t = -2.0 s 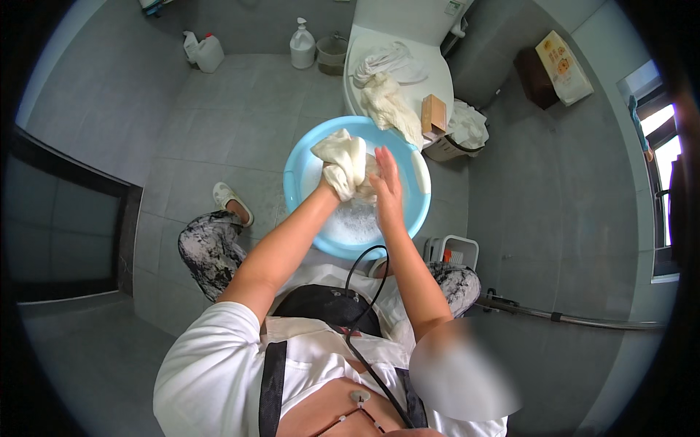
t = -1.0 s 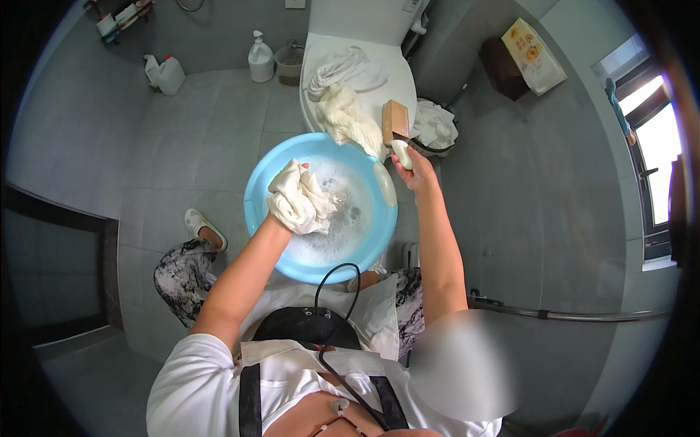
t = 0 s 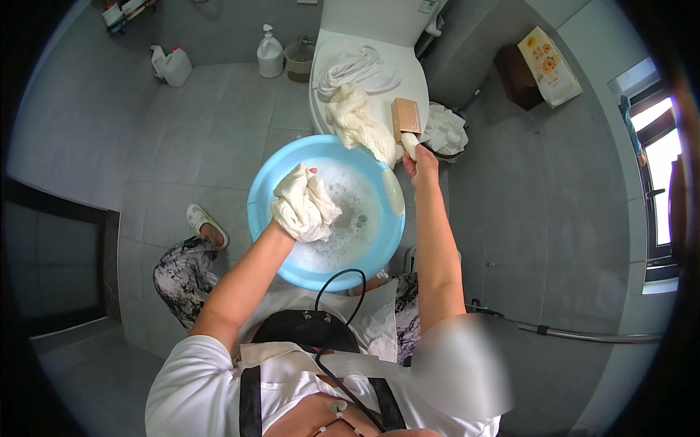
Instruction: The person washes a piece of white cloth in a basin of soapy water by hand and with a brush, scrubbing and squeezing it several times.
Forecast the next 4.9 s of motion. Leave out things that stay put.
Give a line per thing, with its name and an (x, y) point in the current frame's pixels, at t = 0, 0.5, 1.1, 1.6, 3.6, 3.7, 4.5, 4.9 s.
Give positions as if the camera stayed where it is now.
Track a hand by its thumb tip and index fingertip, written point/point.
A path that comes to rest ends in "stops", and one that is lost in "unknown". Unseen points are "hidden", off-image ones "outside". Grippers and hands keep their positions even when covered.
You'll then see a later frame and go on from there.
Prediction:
wet white cloth: (304, 204) (303, 206) (300, 205) (299, 204) (315, 184) (308, 178) (362, 195) (359, 198)
small brown cardboard box: (406, 118) (399, 109) stops
left hand: (299, 167)/(310, 173) (298, 169)/(308, 175) (299, 170)/(307, 175) (304, 176)/(306, 179) (292, 159)/(287, 146) (305, 156)/(302, 138) (328, 204)/(336, 187) (322, 181)/(333, 172)
right hand: (420, 144)/(415, 144) (413, 138)/(417, 136) (409, 153)/(410, 110) (408, 142)/(401, 105) (347, 203)/(361, 165) (335, 201)/(340, 161) (403, 172)/(387, 162) (396, 171)/(389, 153)

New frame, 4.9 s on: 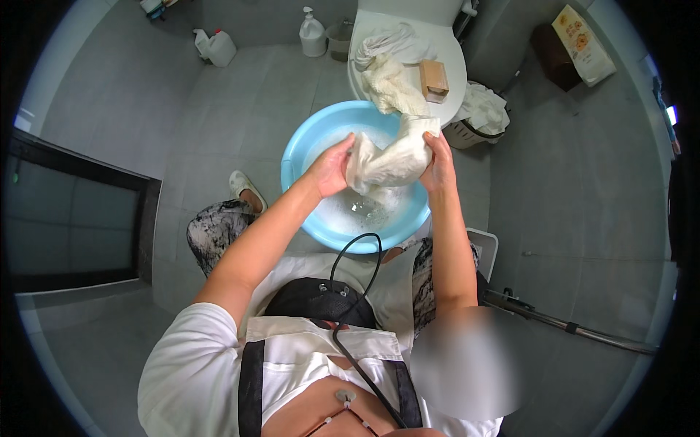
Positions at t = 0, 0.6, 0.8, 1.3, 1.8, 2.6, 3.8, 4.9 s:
wet white cloth: (392, 161) (376, 155) (380, 156) (383, 169) (363, 170) (363, 182) (364, 177) (353, 173)
left hand: (354, 140)/(366, 134) (348, 147)/(349, 130) (352, 138)/(358, 129) (373, 136)/(386, 142) (353, 133)/(363, 143) (355, 127)/(362, 145) (355, 134)/(360, 154) (347, 129)/(360, 143)
right hand: (428, 135)/(423, 120) (407, 157)/(413, 139) (416, 140)/(411, 135) (381, 139)/(389, 142) (366, 150)/(371, 143) (373, 132)/(376, 130) (375, 134)/(380, 131) (352, 159)/(358, 161)

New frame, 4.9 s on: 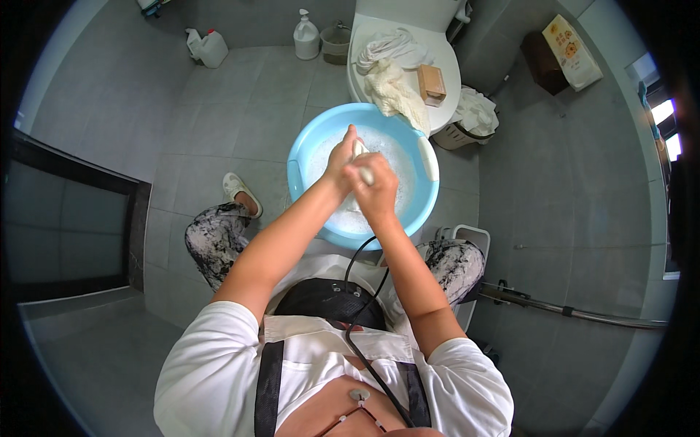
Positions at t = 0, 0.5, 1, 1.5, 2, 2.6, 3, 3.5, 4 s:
wet white cloth: (361, 173) (367, 179) (370, 166) (368, 163) (361, 152) (379, 164) (380, 159) (378, 164) (381, 153)
left hand: (353, 130)/(366, 144) (372, 137)/(382, 145) (340, 122)/(368, 133) (359, 125)/(381, 131) (327, 129)/(330, 121) (347, 141)/(362, 143) (338, 147)/(357, 144) (372, 176)/(354, 125) (345, 155)/(349, 138)
right hand: (363, 159)/(368, 161) (378, 142)/(383, 148) (407, 120)/(400, 130) (397, 152)/(378, 137) (384, 171)/(383, 158) (405, 157)/(396, 117) (419, 148)/(414, 125) (392, 159)/(383, 128) (411, 146)/(408, 121)

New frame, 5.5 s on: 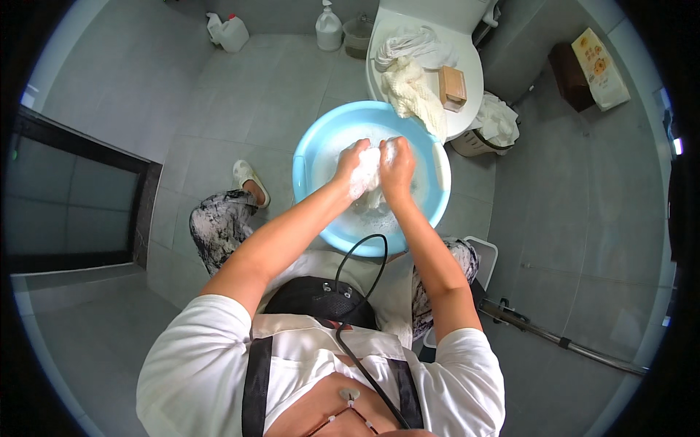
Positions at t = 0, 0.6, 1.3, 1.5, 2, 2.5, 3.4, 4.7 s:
wet white cloth: (370, 173) (359, 151) (389, 164) (384, 168) (358, 149) (374, 131) (379, 157) (385, 161)
left hand: (367, 138)/(377, 145) (327, 122)/(345, 128) (373, 143)/(370, 136) (372, 160)/(370, 141) (334, 138)/(348, 120) (360, 135)/(377, 120) (332, 130)/(342, 122) (350, 136)/(359, 139)
right hand: (381, 147)/(387, 147) (380, 167)/(381, 152) (408, 146)/(394, 150) (403, 148)/(390, 151) (434, 139)/(423, 147) (379, 174)/(378, 153) (396, 159)/(392, 153) (403, 160)/(403, 152)

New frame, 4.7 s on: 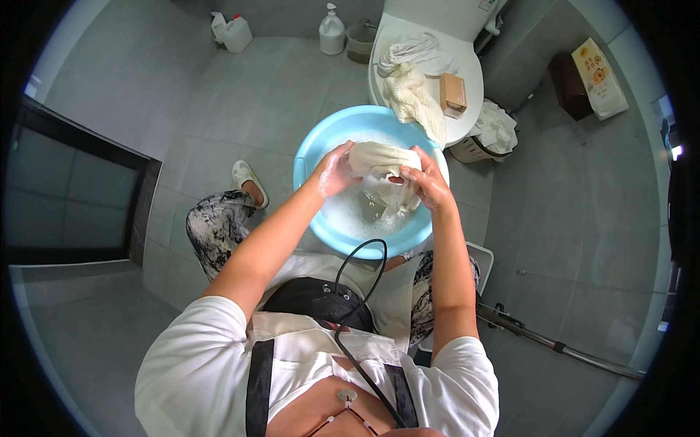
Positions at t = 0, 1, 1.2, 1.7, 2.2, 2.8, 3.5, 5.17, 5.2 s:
wet white cloth: (385, 167) (381, 171) (378, 175) (373, 176) (366, 153) (363, 147) (373, 164) (367, 169) (363, 165)
left hand: (350, 142)/(360, 145) (375, 136)/(387, 146) (373, 137)/(384, 149) (372, 144)/(381, 153) (345, 123)/(365, 131) (325, 111)/(331, 118) (345, 142)/(346, 145) (367, 141)/(383, 145) (367, 142)/(380, 146)
right hand: (403, 166)/(403, 158) (387, 156)/(395, 148) (379, 163)/(387, 158) (379, 161)/(389, 156) (384, 162)/(394, 141) (402, 165)/(392, 151) (406, 148)/(398, 145) (380, 151)/(388, 151) (377, 154)/(385, 153)

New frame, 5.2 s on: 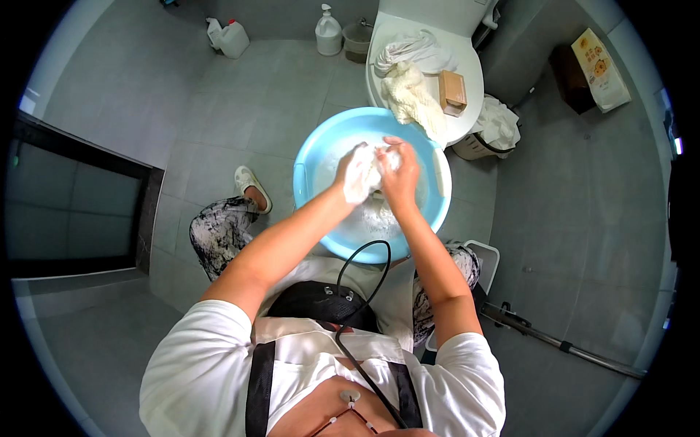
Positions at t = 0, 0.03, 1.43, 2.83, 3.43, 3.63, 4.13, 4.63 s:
wet white cloth: (366, 172) (362, 168) (369, 161) (378, 160) (368, 180) (376, 180) (373, 182) (381, 177)
left hand: (366, 144)/(382, 146) (365, 144)/(379, 148) (361, 121)/(361, 119) (339, 148)/(347, 125) (371, 144)/(377, 154) (373, 149)/(385, 155) (375, 153)/(381, 159) (367, 149)/(378, 157)
right hand: (378, 154)/(386, 153) (376, 157)/(384, 156) (383, 172)/(384, 159) (409, 175)/(412, 147) (359, 183)/(368, 174) (377, 162)/(385, 160) (371, 166)/(381, 165) (396, 146)/(404, 149)

